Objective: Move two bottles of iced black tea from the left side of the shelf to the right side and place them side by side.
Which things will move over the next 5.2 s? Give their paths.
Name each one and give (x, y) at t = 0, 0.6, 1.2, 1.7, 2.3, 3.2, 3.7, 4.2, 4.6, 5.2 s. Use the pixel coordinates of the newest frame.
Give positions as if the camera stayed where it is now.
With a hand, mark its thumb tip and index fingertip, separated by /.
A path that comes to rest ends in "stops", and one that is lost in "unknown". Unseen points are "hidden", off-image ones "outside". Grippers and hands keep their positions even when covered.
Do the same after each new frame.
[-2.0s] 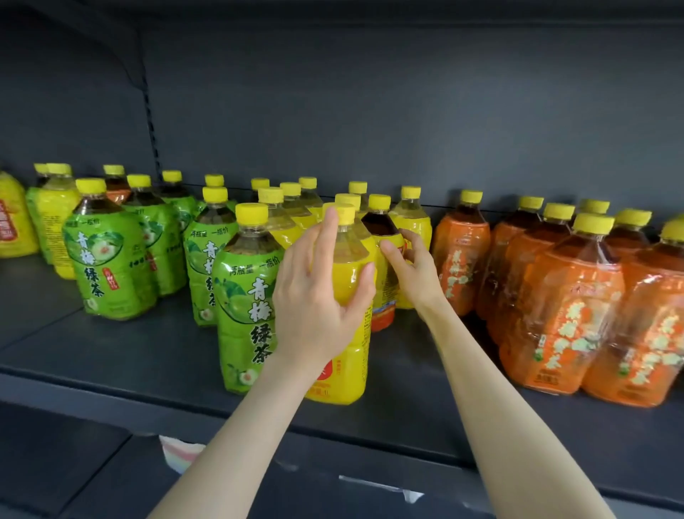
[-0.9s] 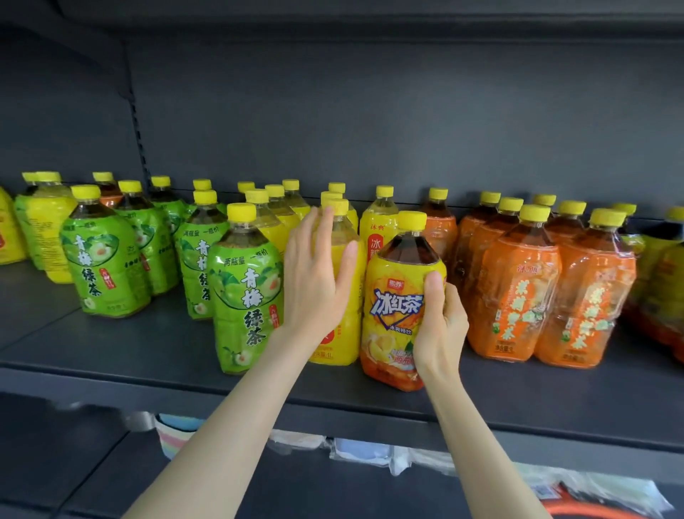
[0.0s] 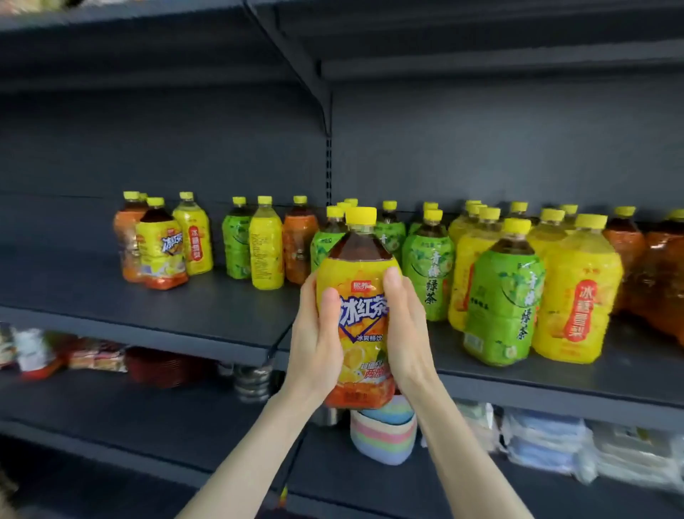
iced black tea bottle with yellow label: (359, 312) (246, 263) (193, 251) (202, 263) outside hidden outside outside outside outside
iced black tea bottle with yellow label: (161, 246) (161, 246) (157, 241) (155, 247) (316, 391) outside outside outside outside outside
left hand: (331, 284)/(334, 263) (208, 251)/(216, 245) (172, 239)/(135, 224) (153, 228)/(169, 224) (317, 338)/(373, 323) outside outside outside outside outside
right hand: (386, 273)/(364, 274) (251, 232)/(260, 237) (194, 224)/(211, 226) (198, 231)/(217, 244) (514, 493)/(524, 500) unknown

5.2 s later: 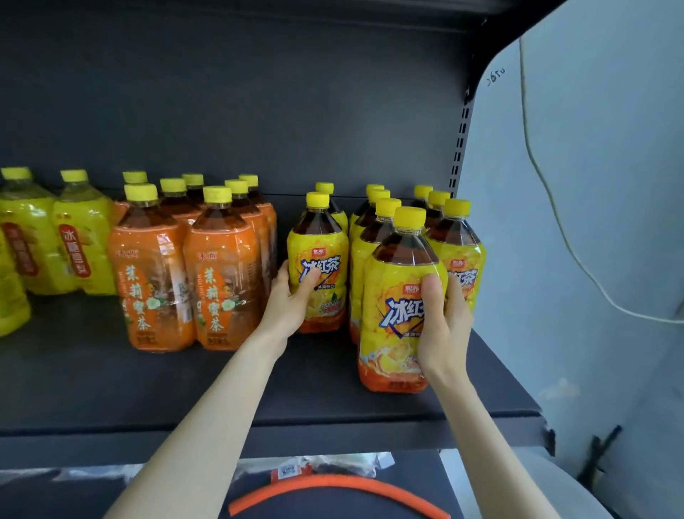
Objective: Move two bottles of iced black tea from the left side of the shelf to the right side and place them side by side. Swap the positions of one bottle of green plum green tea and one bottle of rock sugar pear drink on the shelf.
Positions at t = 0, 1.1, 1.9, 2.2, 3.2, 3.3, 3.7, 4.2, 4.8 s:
iced black tea bottle with yellow label: (402, 307) (346, 309) (318, 281) (318, 277) (324, 278) stops
iced black tea bottle with yellow label: (317, 265) (297, 236) (297, 236) (297, 236) hidden hidden hidden hidden hidden
left hand: (318, 265)/(299, 253) (303, 284)/(314, 264) (324, 272)/(294, 253) (321, 270)/(297, 251) (219, 291)/(224, 282) (142, 301)/(149, 289) outside outside outside
right hand: (428, 272)/(416, 273) (376, 282)/(374, 281) (366, 260)/(396, 222) (366, 262)/(396, 223) (319, 251)/(329, 236) (250, 260)/(266, 245) outside outside outside

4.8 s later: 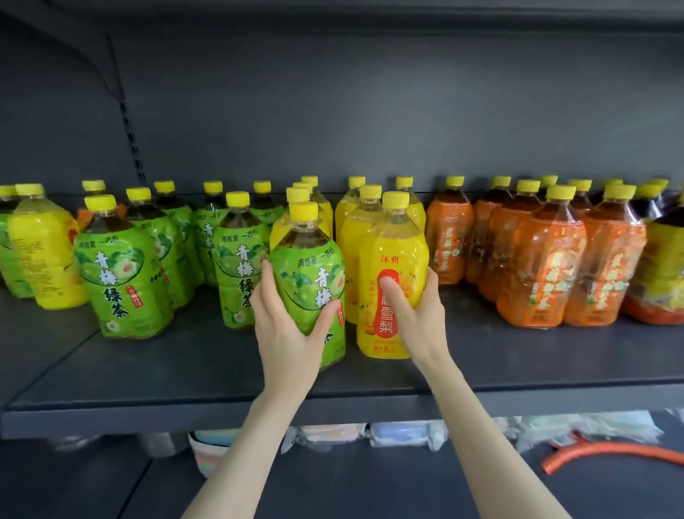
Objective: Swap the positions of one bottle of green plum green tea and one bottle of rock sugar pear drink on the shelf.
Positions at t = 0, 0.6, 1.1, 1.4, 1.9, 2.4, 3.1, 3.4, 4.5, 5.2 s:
yellow rock sugar pear drink bottle: (392, 280) (445, 290) (468, 282) (489, 284) (505, 282) (505, 283) (503, 281) (477, 280) (420, 265) (427, 264)
yellow rock sugar pear drink bottle: (361, 251) (361, 251) (363, 258) (397, 267) (412, 251) (411, 247) (413, 246) (405, 236) stops
left hand: (337, 298)/(267, 255) (386, 310)/(360, 283) (405, 253)/(330, 242) (436, 262)/(370, 248) (426, 242)/(390, 234) (421, 241)/(389, 231) (425, 237)/(386, 229) (406, 236)/(384, 235) (419, 236)/(400, 220) (419, 289)/(408, 284)
right hand: (383, 279)/(409, 259) (447, 288)/(463, 266) (489, 282)/(490, 258) (504, 277)/(504, 268) (518, 280)/(522, 265) (513, 280)/(516, 264) (513, 282)/(517, 265) (497, 278)/(504, 255) (432, 268)/(438, 244) (447, 301)/(445, 281)

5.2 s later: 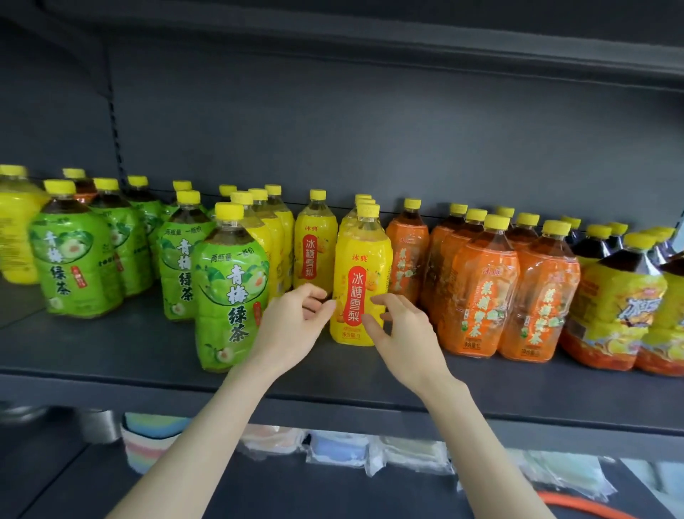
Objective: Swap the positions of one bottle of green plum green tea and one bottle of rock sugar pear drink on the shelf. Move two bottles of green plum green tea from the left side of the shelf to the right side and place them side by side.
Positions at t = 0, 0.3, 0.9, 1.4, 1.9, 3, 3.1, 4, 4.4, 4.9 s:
green plum green tea bottle: (231, 292) (231, 292) (216, 291) (189, 294) (191, 291) (203, 291) (204, 291) (166, 267) (185, 265) (190, 263)
green plum green tea bottle: (187, 257) (187, 257) (181, 256) (179, 262) (190, 257) (202, 247) (202, 247) (192, 220) stops
yellow rock sugar pear drink bottle: (254, 235) (254, 235) (254, 235) (254, 235) (254, 235) (254, 235) (254, 235) (254, 235) (247, 267) (239, 265)
left hand: (333, 297)/(328, 292) (233, 297)/(237, 306) (186, 258)/(157, 238) (173, 256)/(169, 240) (184, 255)/(177, 240) (201, 247)/(188, 235) (200, 248)/(188, 235) (152, 248)/(163, 236) (174, 246)/(168, 228) (178, 246)/(172, 231)
right hand: (361, 313)/(368, 294) (292, 304)/(295, 291) (204, 286)/(257, 274) (174, 294)/(212, 282) (176, 287)/(211, 282) (178, 288)/(218, 285) (179, 288)/(218, 284) (181, 262)/(259, 244) (205, 264)/(267, 245) (206, 264)/(268, 246)

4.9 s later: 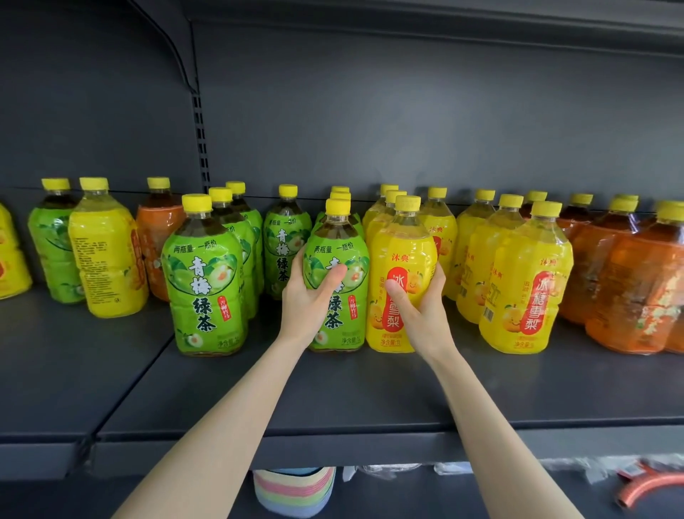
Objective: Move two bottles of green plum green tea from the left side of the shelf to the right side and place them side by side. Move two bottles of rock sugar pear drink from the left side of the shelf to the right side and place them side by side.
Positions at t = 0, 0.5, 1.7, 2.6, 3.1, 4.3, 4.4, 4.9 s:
yellow rock sugar pear drink bottle: (10, 251) (10, 251) (10, 251) (10, 251) (9, 245) (44, 335) (93, 379) (384, 352)
yellow rock sugar pear drink bottle: (108, 250) (108, 250) (108, 250) (68, 255) (57, 257) (128, 357) (203, 404) (512, 392)
left hand: (348, 264)/(312, 245) (335, 305)/(315, 278) outside (3, 221)/outside outside outside/(11, 287) outside/(75, 322) (372, 314)/(388, 297)
right hand: (386, 282)/(425, 255) (401, 307)/(426, 278) (30, 249)/(56, 240) (14, 240)/(84, 199) outside/(74, 208) (50, 317)/(109, 304) (125, 368)/(190, 344) (528, 363)/(517, 349)

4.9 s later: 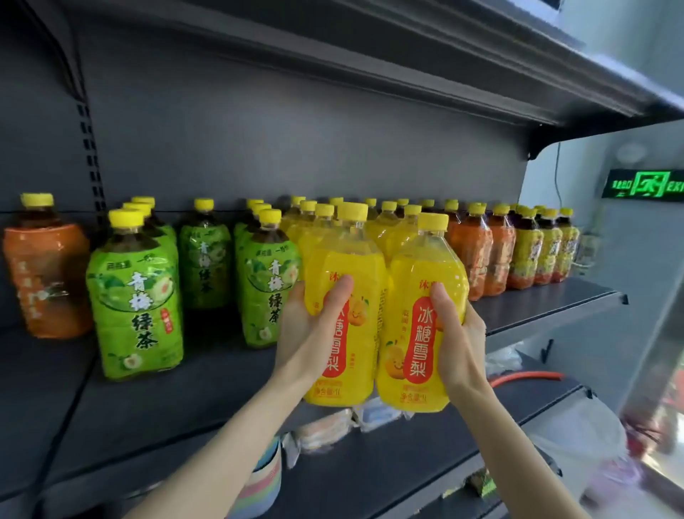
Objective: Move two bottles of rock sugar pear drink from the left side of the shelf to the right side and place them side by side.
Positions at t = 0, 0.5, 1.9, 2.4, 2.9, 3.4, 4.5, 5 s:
yellow rock sugar pear drink bottle: (406, 238) (406, 238) (406, 238) (406, 238) (408, 260) stops
yellow rock sugar pear drink bottle: (344, 310) (392, 269) (382, 255) (385, 221) stops
yellow rock sugar pear drink bottle: (422, 317) (455, 273) (450, 270) (417, 271) (404, 266) (385, 262) stops
left hand: (349, 274)/(341, 272) (400, 250)/(375, 244) (393, 252)/(382, 220) (432, 258)/(403, 224) (421, 282)/(400, 234) (396, 286)/(386, 232) stops
right hand: (433, 287)/(422, 289) (462, 253)/(454, 253) (465, 257)/(452, 254) (429, 259)/(408, 260) (414, 264)/(432, 232) stops

